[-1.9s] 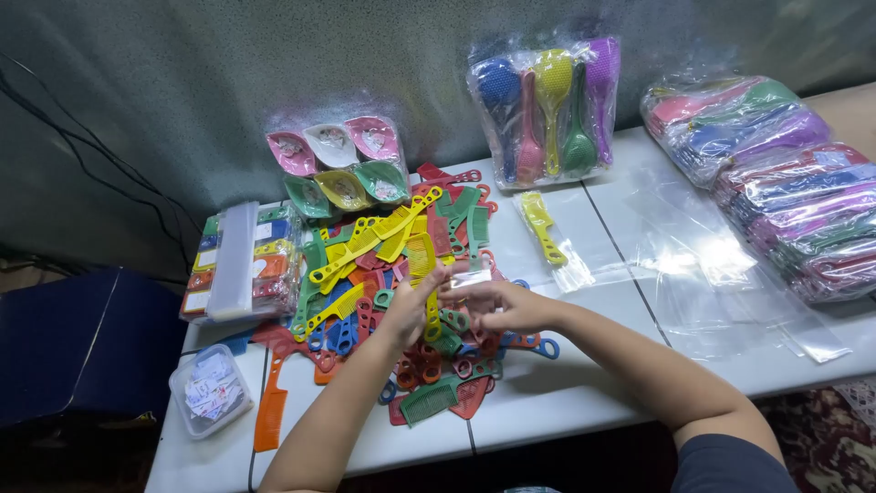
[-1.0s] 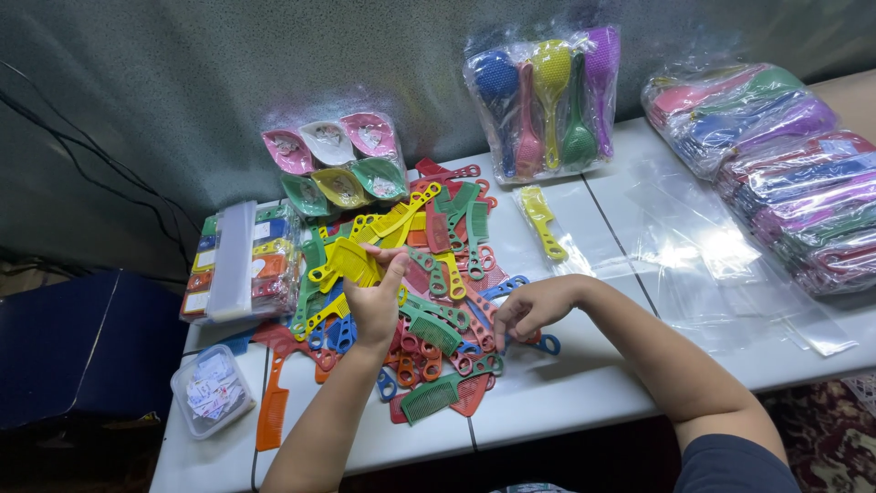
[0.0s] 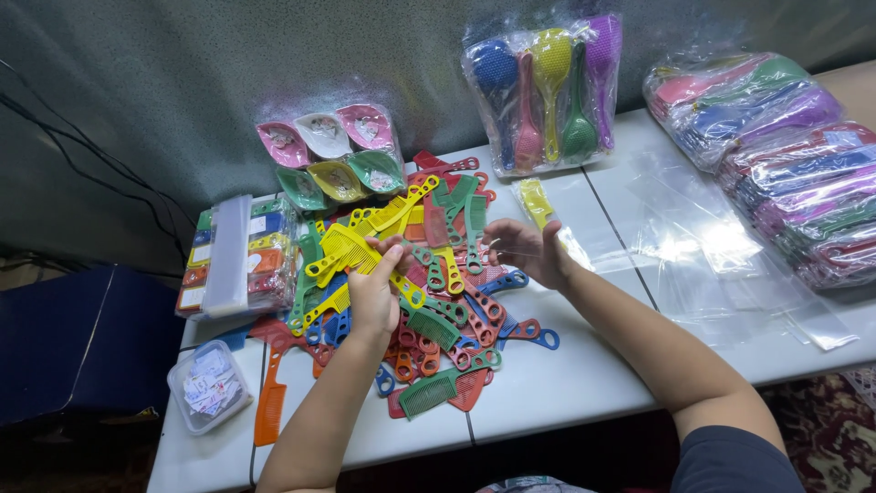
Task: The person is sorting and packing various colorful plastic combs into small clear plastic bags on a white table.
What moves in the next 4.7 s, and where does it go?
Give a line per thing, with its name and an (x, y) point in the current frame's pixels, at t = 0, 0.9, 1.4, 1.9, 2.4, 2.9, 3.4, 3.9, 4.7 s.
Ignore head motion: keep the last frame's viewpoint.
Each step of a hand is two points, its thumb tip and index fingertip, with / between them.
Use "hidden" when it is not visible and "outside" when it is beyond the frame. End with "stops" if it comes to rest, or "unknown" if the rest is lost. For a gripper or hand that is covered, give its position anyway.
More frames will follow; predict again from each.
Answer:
yellow plastic comb: (370, 264) (415, 276) (424, 264) (425, 290) (434, 287) (437, 289) (437, 291) (438, 291) (442, 298)
small clear plastic bag: (500, 249) (475, 260) (476, 257) (473, 255) (474, 257) (475, 254) (483, 250) stops
left hand: (397, 250)/(379, 245) (445, 273)/(431, 260) (426, 260)/(439, 253) (435, 265)/(434, 253) (436, 269)/(440, 247) (444, 277)/(443, 251) (447, 282)/(448, 255) (451, 284)/(451, 255) (454, 291)/(455, 258)
right hand: (567, 217)/(485, 233) (476, 258)/(467, 254) (487, 238)/(487, 238) (483, 244)/(484, 237) (479, 247)/(475, 240) (476, 250)/(479, 234) (475, 248)/(479, 236) (474, 247)/(477, 237) (471, 257)/(472, 240)

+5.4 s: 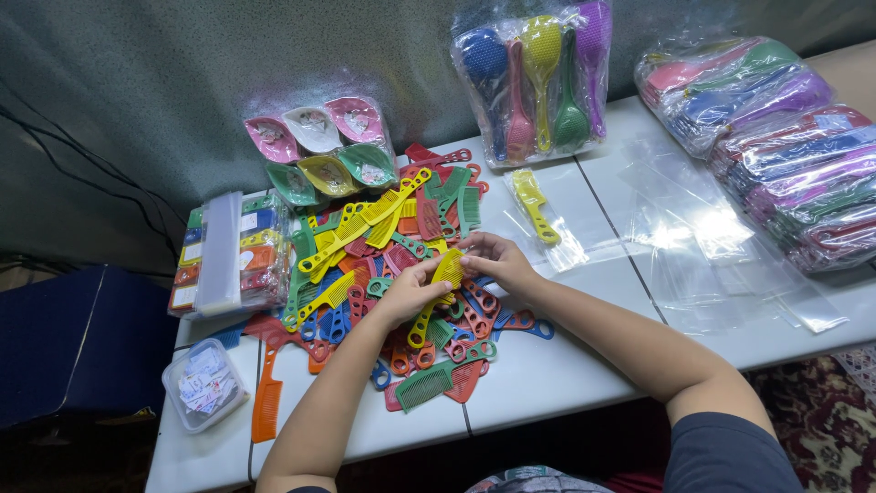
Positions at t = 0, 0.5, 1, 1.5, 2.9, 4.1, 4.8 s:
yellow plastic comb: (438, 293) (445, 247) (445, 246) (444, 249) (463, 253) (514, 232) (515, 234)
small clear plastic bag: (472, 253) (482, 232) (482, 231) (483, 231) (483, 243) (506, 235) (506, 238)
left hand: (452, 286)/(454, 252) (433, 265)/(436, 250) (430, 265)/(437, 249) (427, 265)/(434, 248) (430, 261)/(434, 244) (440, 261)/(450, 251) (427, 255)/(423, 235)
right hand: (454, 260)/(454, 241) (486, 224)/(486, 210) (487, 224)/(486, 213) (487, 228)/(482, 215) (469, 275)/(462, 229) (465, 270)/(466, 236) (461, 273)/(459, 228)

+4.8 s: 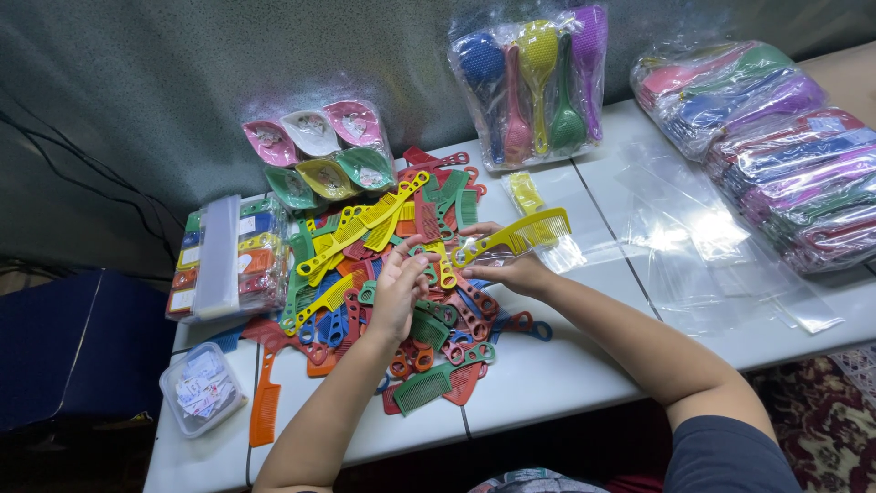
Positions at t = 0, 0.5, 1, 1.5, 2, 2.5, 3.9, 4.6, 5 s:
yellow plastic comb: (512, 237) (513, 242) (520, 244) (528, 237) (566, 232) (552, 216) (478, 241) stops
small clear plastic bag: (504, 241) (503, 246) (509, 251) (517, 242) (525, 214) (535, 212) (476, 232) stops
left hand: (425, 258)/(420, 238) (429, 263)/(423, 237) (445, 272)/(432, 236) (441, 269)/(429, 233) (381, 238)/(368, 217) (364, 233)/(347, 215) (387, 254)/(376, 233) (455, 294)/(457, 275) (431, 282)/(430, 272)
right hand: (459, 276)/(456, 231) (462, 276)/(461, 234) (458, 284)/(453, 244) (457, 280)/(451, 242) (496, 217)/(495, 210) (540, 234)/(553, 200) (611, 181)/(614, 170) (595, 181)/(593, 174) (591, 180)/(589, 173)

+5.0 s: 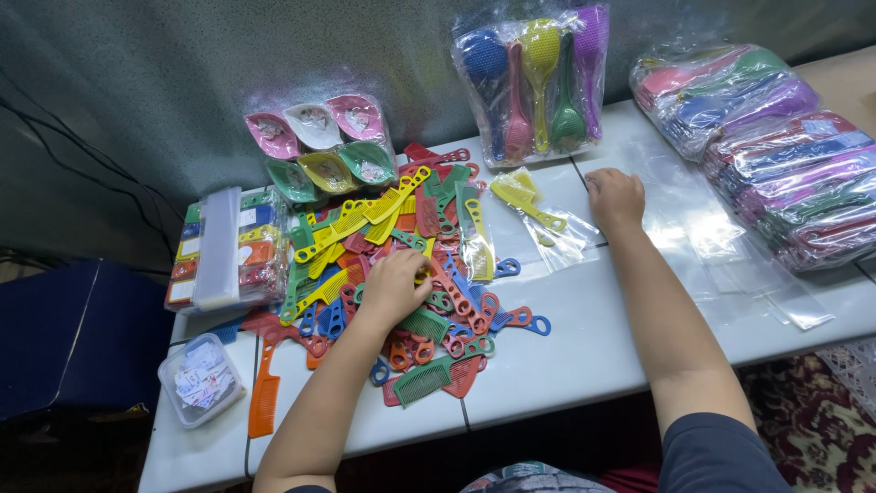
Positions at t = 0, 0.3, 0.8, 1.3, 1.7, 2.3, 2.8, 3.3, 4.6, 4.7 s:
yellow plastic comb: hidden hidden hidden hidden hidden (348, 235) (369, 228) (386, 221) (388, 233) (401, 237)
small clear plastic bag: hidden hidden hidden hidden hidden (630, 198) (621, 178) (609, 174) (557, 190) (543, 197)
green plastic comb: (422, 322) (422, 322) (424, 318) (404, 325) stops
left hand: (431, 280)/(429, 271) (393, 266)/(401, 253) (446, 289)/(445, 265) (396, 257)/(386, 238) (386, 240)/(372, 220) (356, 242)/(351, 232) (343, 225)/(346, 229) (349, 225)/(363, 233) (420, 246)/(420, 234) (439, 257)/(428, 240)
right hand: (590, 182)/(588, 175) (586, 182)/(585, 175) (586, 183)/(585, 176) (586, 183)/(582, 176) (586, 183)/(583, 176) (588, 184)/(594, 173) (599, 160)/(600, 154) (587, 166)/(604, 144) (543, 180)/(548, 176) (540, 183)/(544, 179)

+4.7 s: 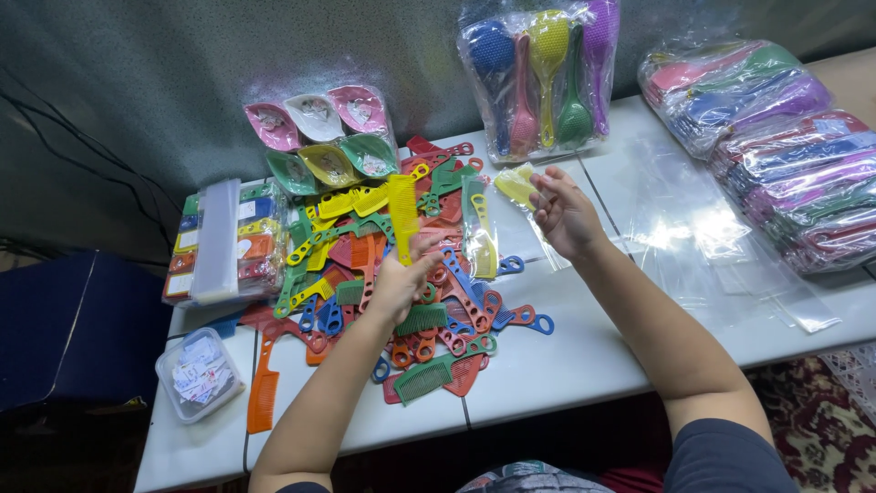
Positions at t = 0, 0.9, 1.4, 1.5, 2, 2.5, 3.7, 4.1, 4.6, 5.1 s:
yellow plastic comb: (404, 230) (398, 233) (457, 286) (458, 286) (424, 244) (416, 242) (431, 251) (447, 253) (453, 228) (465, 216)
small clear plastic bag: (547, 192) (495, 219) (471, 254) (471, 254) (499, 233) (503, 228) (501, 235) (495, 235) (494, 212) (493, 203)
left hand: (442, 250)/(431, 234) (445, 255)/(433, 244) (437, 265)/(445, 260) (439, 264)/(446, 260) (434, 258)/(417, 243) (423, 256)/(403, 248) (438, 263)/(417, 260) (453, 267)/(434, 264) (430, 249)/(419, 230) (416, 239)/(410, 232)
right hand: (545, 177)/(549, 173) (503, 212)/(487, 210) (460, 252)/(457, 251) (463, 250)/(458, 248) (489, 215)/(484, 213) (484, 220)/(483, 217) (476, 231)/(475, 225) (465, 245)/(466, 235) (503, 215)/(498, 202) (508, 210)/(506, 193)

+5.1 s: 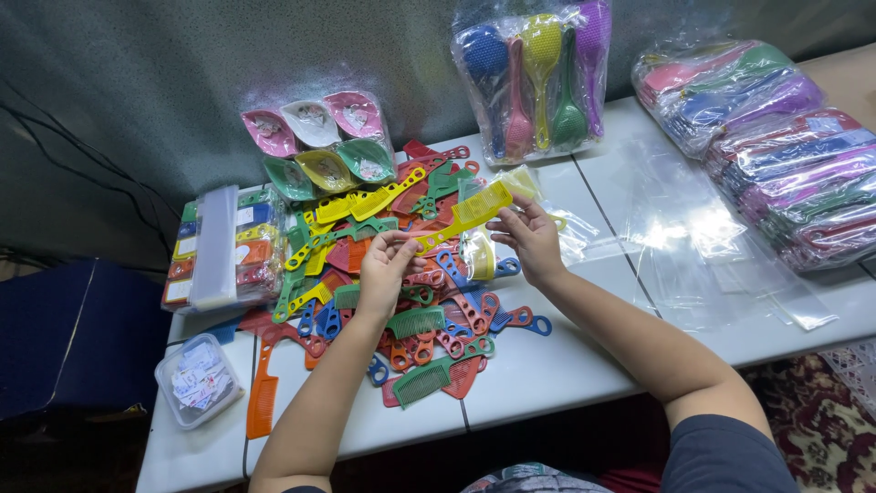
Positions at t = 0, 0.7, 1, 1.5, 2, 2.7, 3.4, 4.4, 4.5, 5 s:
yellow plastic comb: (463, 219) (453, 224) (458, 227) (464, 235) (478, 237) (492, 238) (488, 244) (503, 224) (513, 213) (463, 243)
small clear plastic bag: (490, 205) (473, 217) (472, 221) (468, 231) (474, 233) (481, 237) (474, 242) (488, 224) (500, 211) (456, 247)
left hand: (413, 242)/(408, 235) (392, 234)/(394, 221) (393, 241)/(395, 231) (397, 237)/(398, 237) (408, 243)/(411, 238) (400, 239)/(405, 219) (419, 251)/(398, 222) (407, 242)/(384, 210) (390, 238)/(369, 210) (343, 227)/(323, 209)
right hand: (505, 212)/(503, 196) (491, 228)/(502, 183) (492, 230)/(498, 192) (476, 252)/(480, 210) (474, 254)/(478, 214) (471, 257)/(477, 216) (472, 254)/(477, 210) (475, 242)/(472, 224) (484, 231)/(481, 213) (477, 247)/(473, 242)

